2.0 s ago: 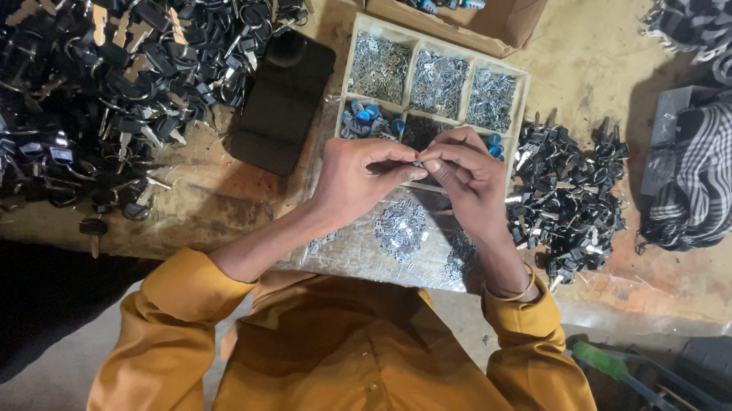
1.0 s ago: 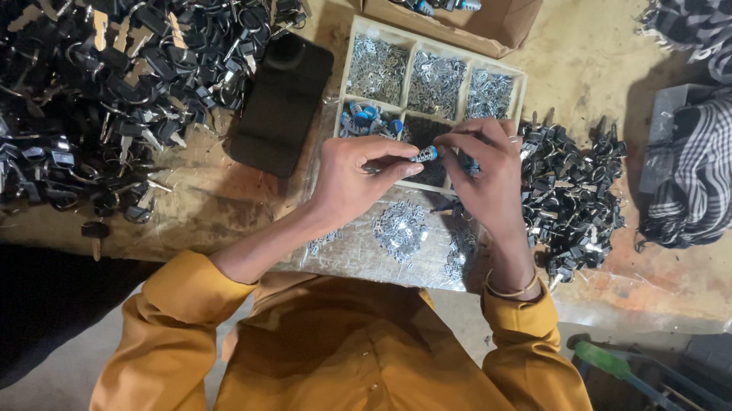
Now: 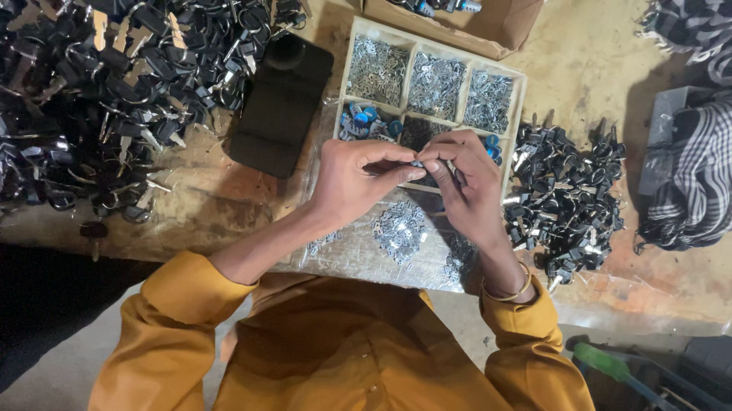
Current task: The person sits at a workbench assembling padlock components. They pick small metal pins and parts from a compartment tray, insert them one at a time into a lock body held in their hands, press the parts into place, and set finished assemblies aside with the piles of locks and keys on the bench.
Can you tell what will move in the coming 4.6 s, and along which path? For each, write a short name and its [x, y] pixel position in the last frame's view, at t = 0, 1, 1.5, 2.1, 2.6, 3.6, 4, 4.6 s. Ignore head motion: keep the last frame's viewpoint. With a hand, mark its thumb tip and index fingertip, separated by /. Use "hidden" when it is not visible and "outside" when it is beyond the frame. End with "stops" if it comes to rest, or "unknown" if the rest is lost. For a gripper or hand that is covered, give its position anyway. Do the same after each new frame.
right hand: [426, 162]/[425, 153] [439, 152]/[441, 145] [431, 157]/[436, 147] [433, 163]/[435, 152] [434, 156]/[432, 149] [438, 159]/[433, 152] [437, 161]/[429, 152] [478, 197]/[478, 183]

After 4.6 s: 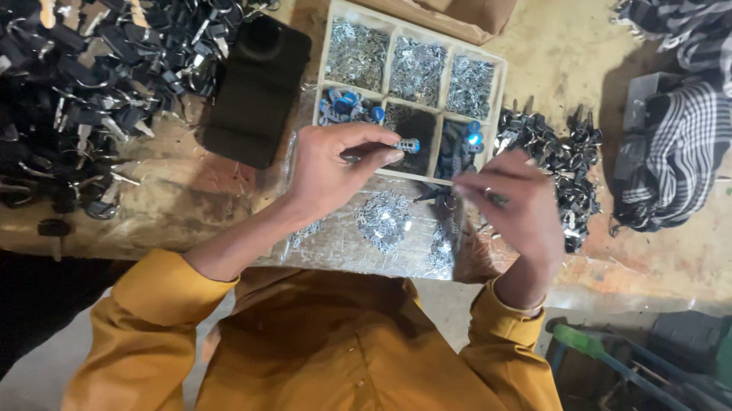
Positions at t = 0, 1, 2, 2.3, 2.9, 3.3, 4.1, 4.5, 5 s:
blue-capped lock cylinder: [407, 145] [305, 233] [332, 252] [319, 251] [330, 253] [362, 258] [374, 274] [363, 262] [367, 259]
left hand: [393, 153]/[393, 138] [296, 245]/[290, 226] [323, 262]/[323, 250] [311, 260]/[308, 250] [325, 265]/[321, 252] [355, 270]/[352, 257] [366, 285]/[367, 274] [355, 274]/[353, 261] [359, 270]/[356, 255]
right hand: [461, 186]/[461, 171] [342, 268]/[345, 251] [360, 248]/[349, 230] [347, 236]/[352, 217] [361, 273]/[362, 258] [387, 272]/[389, 265] [386, 280]/[399, 263] [393, 280]/[398, 275] [385, 268]/[387, 261]

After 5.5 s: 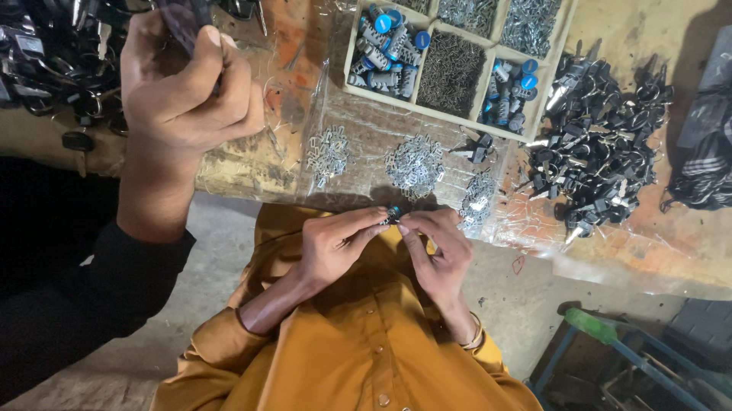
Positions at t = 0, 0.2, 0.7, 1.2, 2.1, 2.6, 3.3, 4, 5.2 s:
blue-capped lock cylinder: [390, 215] [392, 215] [390, 217] [387, 215] [391, 214] [395, 217] [381, 220] [388, 214] [372, 202]
left hand: [379, 226]/[381, 211] [377, 225]/[381, 214] [377, 227]/[378, 212] [375, 225]/[375, 210] [375, 226]/[381, 211] [376, 232]/[384, 221] [370, 231]/[369, 216] [380, 226]/[378, 209] [363, 214]/[362, 200]
right hand: [402, 227]/[407, 221] [400, 227]/[412, 215] [411, 229]/[431, 210] [417, 235]/[418, 229] [399, 228]/[408, 224] [399, 236]/[408, 231] [424, 237]/[457, 210] [404, 228]/[407, 222] [402, 225]/[405, 220]

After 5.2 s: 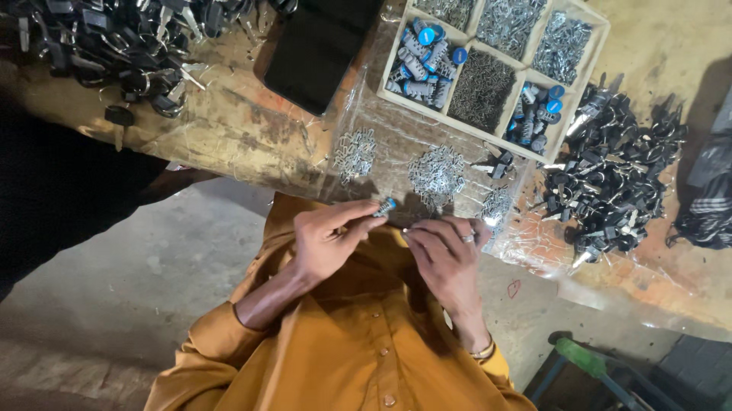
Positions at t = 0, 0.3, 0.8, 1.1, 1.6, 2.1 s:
blue-capped lock cylinder: [384, 208] [399, 214] [404, 211] [408, 227] [402, 228] [397, 218]
small bunch of black-headed keys: [499, 164] [499, 164] [499, 164] [499, 164] [502, 168] [446, 222]
left hand: [373, 219]/[374, 205] [390, 225]/[392, 207] [384, 224]/[392, 210] [392, 235]/[396, 227] [397, 234]/[401, 221] [394, 226]/[397, 206]
right hand: [410, 234]/[414, 230] [437, 224]/[441, 214] [405, 227]/[417, 211] [402, 239]/[419, 220] [483, 176]/[499, 160] [431, 225]/[438, 210]

